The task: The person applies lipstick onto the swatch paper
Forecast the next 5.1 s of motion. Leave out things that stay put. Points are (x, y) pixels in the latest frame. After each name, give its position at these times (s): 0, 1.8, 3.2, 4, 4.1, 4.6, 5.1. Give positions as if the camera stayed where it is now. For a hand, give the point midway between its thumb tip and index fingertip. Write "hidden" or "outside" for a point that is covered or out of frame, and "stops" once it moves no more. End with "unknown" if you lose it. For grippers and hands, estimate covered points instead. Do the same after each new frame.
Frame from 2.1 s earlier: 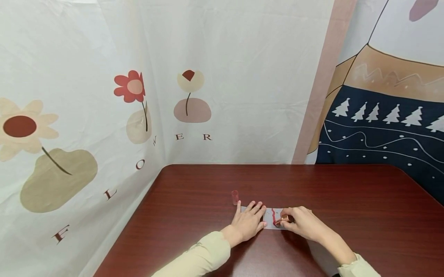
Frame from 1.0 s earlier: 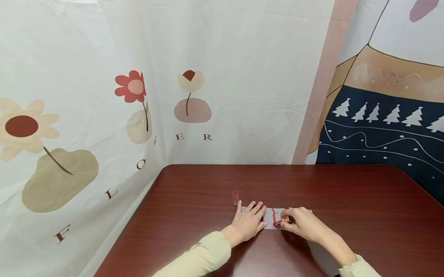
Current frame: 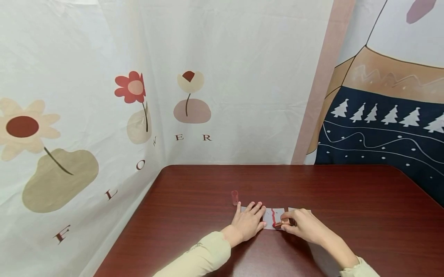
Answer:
red lipstick in gold tube: (284, 222) (285, 224) (287, 228) (316, 221) (318, 221) (326, 219) (328, 218)
right hand: (275, 225) (275, 228) (276, 232) (306, 223) (309, 223) (316, 220) (318, 219)

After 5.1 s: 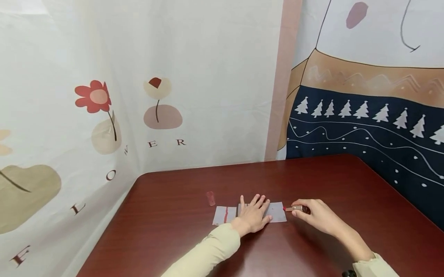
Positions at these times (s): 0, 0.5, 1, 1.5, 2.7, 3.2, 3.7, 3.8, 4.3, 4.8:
red lipstick in gold tube: (294, 209) (284, 205) (278, 205) (277, 205) (277, 206) stops
right hand: (285, 210) (274, 207) (270, 207) (269, 207) (269, 208) (269, 209) stops

